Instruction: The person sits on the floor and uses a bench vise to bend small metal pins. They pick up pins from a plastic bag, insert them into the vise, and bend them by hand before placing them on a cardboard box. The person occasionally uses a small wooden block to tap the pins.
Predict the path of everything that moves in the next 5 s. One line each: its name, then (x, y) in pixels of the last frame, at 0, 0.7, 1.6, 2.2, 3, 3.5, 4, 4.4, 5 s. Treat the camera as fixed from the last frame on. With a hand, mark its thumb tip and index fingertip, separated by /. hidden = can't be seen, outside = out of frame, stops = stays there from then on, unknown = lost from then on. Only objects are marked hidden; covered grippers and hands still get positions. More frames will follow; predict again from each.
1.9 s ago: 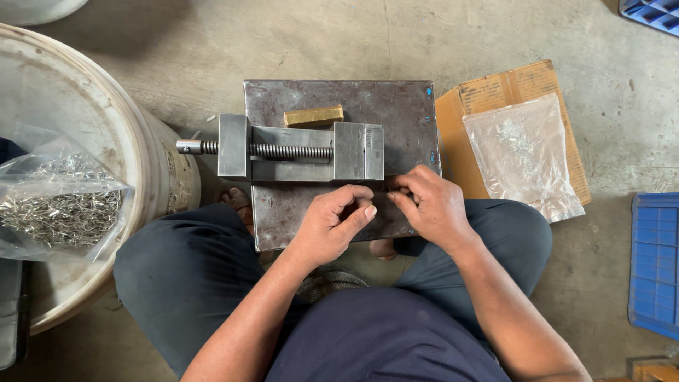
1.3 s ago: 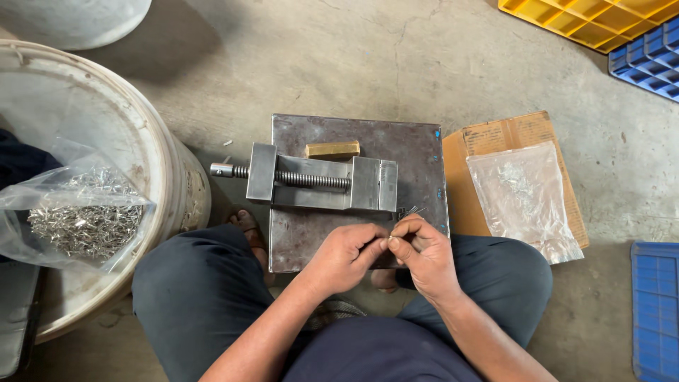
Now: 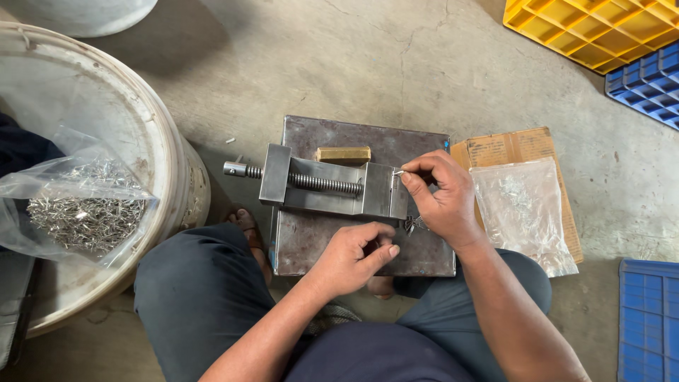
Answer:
small metal pin: hidden hidden hidden (396, 242) (394, 184) (394, 182) (391, 183) hidden hidden
left hand: (394, 250)/(392, 237) (392, 245)/(392, 233) (392, 243)/(393, 229) (392, 243)/(390, 252) (393, 245)/(392, 234) stops
right hand: (404, 173)/(408, 169) (422, 186)/(423, 177) (406, 230)/(409, 228) (401, 246)/(402, 239) (402, 186)/(404, 181) (400, 184)/(403, 179) (399, 185)/(399, 177) (423, 189)/(422, 177) (440, 228)/(442, 221)

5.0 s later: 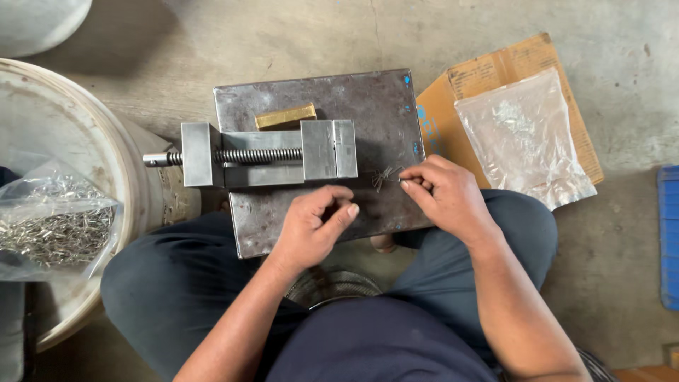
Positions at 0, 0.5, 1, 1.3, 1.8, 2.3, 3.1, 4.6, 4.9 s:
small metal pin: hidden hidden hidden (443, 166) (443, 169) (402, 211) (353, 175) hidden hidden
left hand: (353, 209)/(349, 199) (352, 212)/(349, 203) (348, 208)/(343, 199) (223, 208)/(200, 192) (231, 207)/(231, 195) (355, 248)/(336, 205) (341, 185)/(349, 211) (350, 204)/(344, 198) (358, 202)/(355, 204)
right hand: (405, 183)/(407, 175) (397, 187)/(404, 184) (414, 174)/(420, 174) (450, 170)/(445, 172) (438, 177)/(434, 181) (405, 209)/(403, 216) (357, 168)/(360, 164) (409, 171)/(410, 161) (409, 187)/(408, 178)

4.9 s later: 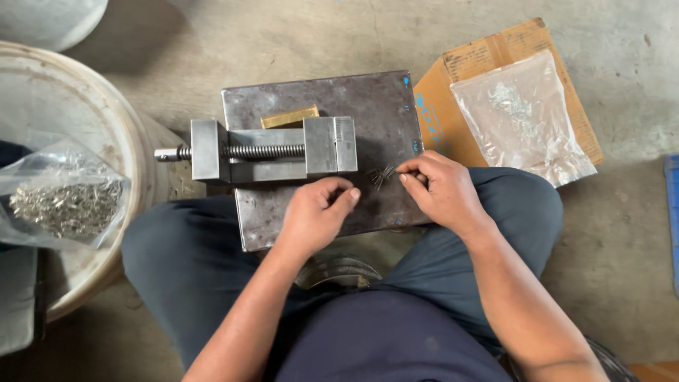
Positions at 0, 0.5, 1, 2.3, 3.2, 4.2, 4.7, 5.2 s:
small metal pin: hidden hidden hidden (365, 196) (343, 139) (332, 141) hidden hidden
small metal pin: hidden hidden hidden hidden (352, 194) (350, 196) (349, 193) (355, 209)
left hand: (355, 194)/(352, 196) (357, 202)/(353, 197) (360, 205)/(354, 197) (363, 202)/(357, 203) (350, 197)/(346, 212) (347, 199)/(346, 213) (344, 196)/(345, 212) (353, 212)/(347, 226)
right hand: (404, 180)/(404, 171) (391, 183)/(393, 173) (386, 180)/(390, 176) (377, 195)/(377, 195) (353, 135)/(356, 132) (339, 142)/(340, 136) (362, 186)/(359, 171) (364, 216)/(364, 206)

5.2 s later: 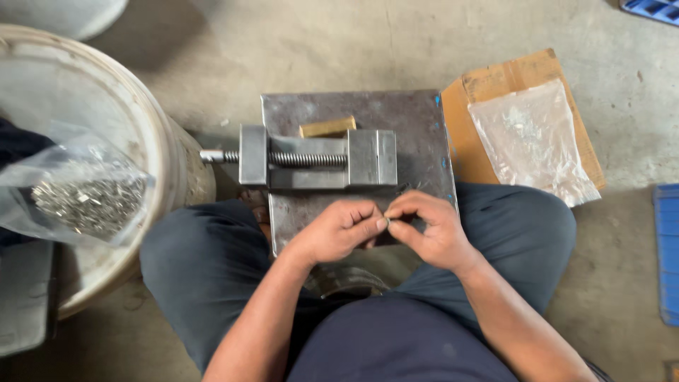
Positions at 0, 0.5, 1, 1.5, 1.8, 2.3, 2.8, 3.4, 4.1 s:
small metal pin: (385, 220) (389, 224) (387, 167) hidden hidden hidden hidden hidden hidden
small metal pin: hidden hidden (379, 207) (374, 204) (377, 212) (381, 161) hidden hidden hidden
left hand: (383, 223)/(375, 237) (387, 225)/(382, 235) (377, 212)/(372, 224) (371, 208)/(369, 221) (376, 215)/(373, 227) (375, 212)/(374, 215) (377, 213)/(376, 213) (379, 215)/(381, 218) (399, 211)/(393, 216)
right hand: (393, 227)/(394, 218) (396, 225)/(397, 224) (394, 171)/(399, 166) (393, 171)/(390, 162) (383, 215)/(383, 207) (387, 160)/(388, 154) (411, 163)/(407, 152) (419, 201)/(421, 193) (402, 206)/(402, 204)

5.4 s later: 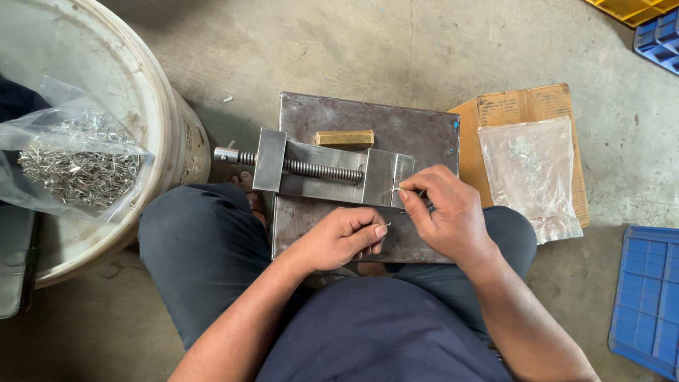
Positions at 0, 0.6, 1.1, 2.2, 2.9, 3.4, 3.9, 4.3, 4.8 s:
small metal pin: (387, 225) (386, 232) (406, 189) hidden hidden hidden hidden hidden hidden
small metal pin: hidden hidden hidden hidden hidden hidden (393, 229) (390, 231) (408, 197)
left hand: (384, 228)/(382, 243) (381, 233)/(379, 249) (382, 236)/(381, 235) (381, 233)/(379, 231) (379, 231)/(378, 230) (381, 232)/(379, 230) (390, 242)/(395, 221) (387, 232)/(384, 243) (383, 239)/(381, 238)
right hand: (402, 191)/(406, 186) (391, 234)/(391, 226) (416, 190)/(419, 184) (427, 210)/(428, 203) (423, 223)/(422, 217) (419, 224)/(419, 219) (406, 231)/(403, 231) (398, 232)/(395, 232) (409, 198)/(413, 194)

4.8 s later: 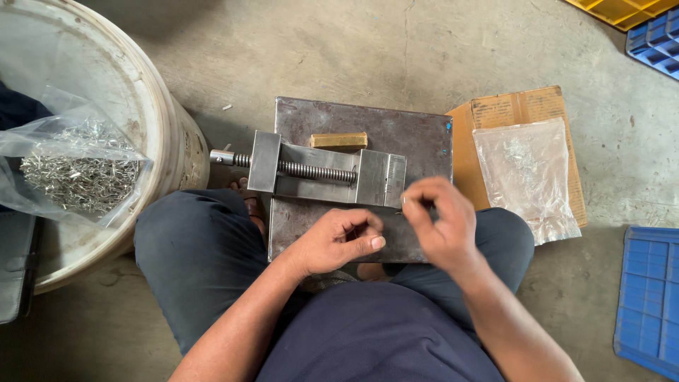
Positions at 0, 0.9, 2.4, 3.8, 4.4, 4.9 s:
small metal pin: (404, 201) (387, 185) hidden hidden hidden hidden
small metal pin: hidden hidden (388, 239) (389, 193) hidden hidden
right hand: (405, 201)/(409, 197) (395, 187)/(391, 180) (396, 239)/(393, 239) (394, 196)/(395, 189) (434, 198)/(437, 192) (438, 207)/(442, 201)

